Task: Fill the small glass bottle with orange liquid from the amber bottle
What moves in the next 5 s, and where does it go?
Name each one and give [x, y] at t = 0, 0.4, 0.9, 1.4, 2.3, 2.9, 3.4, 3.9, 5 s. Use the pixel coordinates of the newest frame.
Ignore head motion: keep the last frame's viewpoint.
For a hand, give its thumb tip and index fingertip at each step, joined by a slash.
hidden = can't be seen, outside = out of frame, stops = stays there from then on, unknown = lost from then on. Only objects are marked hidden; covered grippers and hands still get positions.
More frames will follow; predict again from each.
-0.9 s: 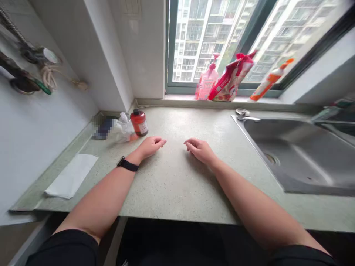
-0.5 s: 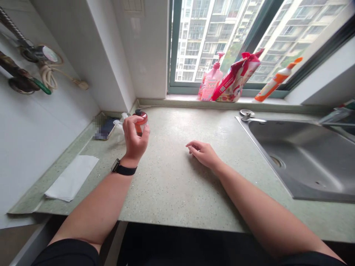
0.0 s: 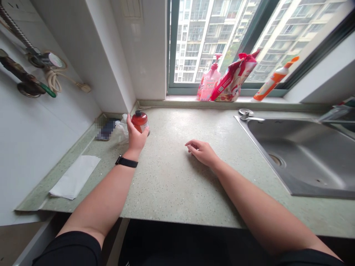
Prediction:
amber bottle: [140, 123] [142, 124] [170, 137] [178, 146] stops
black bottle cap: [138, 113] [141, 114] [175, 129] [190, 141] [191, 144] [190, 141] [191, 144] [191, 144] [205, 137]
left hand: [148, 130]/[130, 114] [151, 129]/[140, 121] [176, 147]/[167, 131] [183, 156]/[179, 138] [182, 158]/[180, 139] [181, 154]/[177, 137] stops
right hand: [189, 148]/[186, 149] [189, 148]/[186, 149] [189, 144]/[186, 144] [195, 145]/[192, 140] [194, 147]/[187, 145] [193, 145]/[193, 134] [189, 153]/[190, 138] [191, 148]/[189, 137] [204, 139]/[199, 135]

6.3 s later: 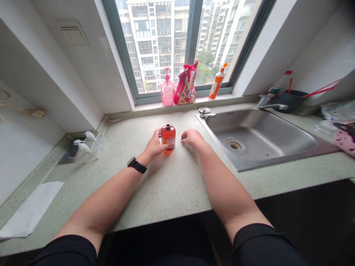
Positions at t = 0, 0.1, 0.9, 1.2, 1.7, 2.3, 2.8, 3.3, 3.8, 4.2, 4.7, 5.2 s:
small clear bottle: [91, 152] [91, 152] [91, 152] [88, 152] [131, 156] [133, 155] [134, 156] [133, 156] [131, 156] [130, 156] stops
white pump head: [83, 147] [83, 147] [83, 147] [82, 146] [137, 151] [145, 154] [146, 155] [144, 153] [144, 152] [143, 151] [141, 150] [142, 148]
left hand: [173, 145]/[165, 130] [165, 145]/[157, 130] [98, 148]/[74, 142] [99, 156]/[82, 145] [138, 163]/[133, 145] [141, 163]/[138, 148] [141, 163]/[139, 149] [140, 163]/[136, 148] [142, 163]/[134, 148] stops
right hand: [181, 143]/[181, 140] [181, 143]/[181, 140] [182, 122]/[184, 115] [176, 126]/[174, 118] [142, 158]/[145, 150] [144, 156]/[150, 155] [143, 156]/[149, 155] [143, 157]/[144, 143] [144, 156]/[148, 136] [142, 158]/[146, 137] [143, 157]/[145, 138] [145, 154]/[146, 138]

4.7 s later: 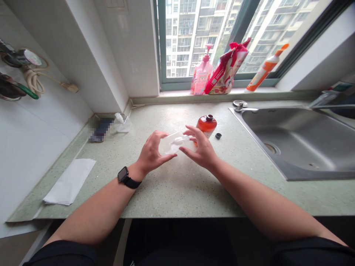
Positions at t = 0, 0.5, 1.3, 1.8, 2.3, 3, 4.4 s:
small clear bottle: [168, 145] [166, 143] [169, 147] [166, 144] [163, 141] stops
white pump head: [185, 140] [184, 138] [186, 144] [191, 138] [190, 137] [221, 112] [232, 137]
left hand: [177, 155]/[169, 137] [177, 154]/[168, 136] [179, 159]/[172, 140] [176, 154]/[168, 137] [170, 149]/[164, 133] [169, 145]/[159, 130] [170, 148]/[163, 132]
right hand: [180, 147]/[185, 126] [182, 145]/[185, 127] [178, 151]/[180, 142] [186, 143]/[185, 135] [191, 140]/[188, 132] [219, 118]/[220, 111] [238, 144]/[231, 138]

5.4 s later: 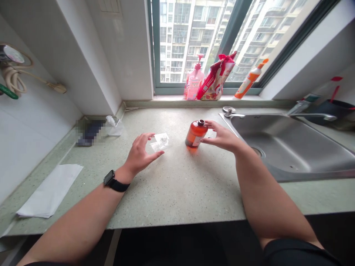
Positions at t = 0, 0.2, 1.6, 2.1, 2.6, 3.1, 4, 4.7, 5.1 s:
amber bottle: [196, 134] [195, 134] [186, 135] [184, 135] [180, 136] stops
left hand: [163, 152]/[156, 137] [163, 152]/[156, 137] [165, 154]/[159, 138] [166, 156]/[160, 140] [166, 155]/[159, 138] [167, 157]/[160, 140] stops
right hand: [199, 141]/[200, 123] [199, 140]/[198, 123] [183, 143]/[187, 128] [182, 143]/[185, 128] [181, 144]/[185, 127] [183, 143]/[183, 128] [184, 142]/[181, 130] [187, 142]/[182, 128] [187, 141]/[182, 127]

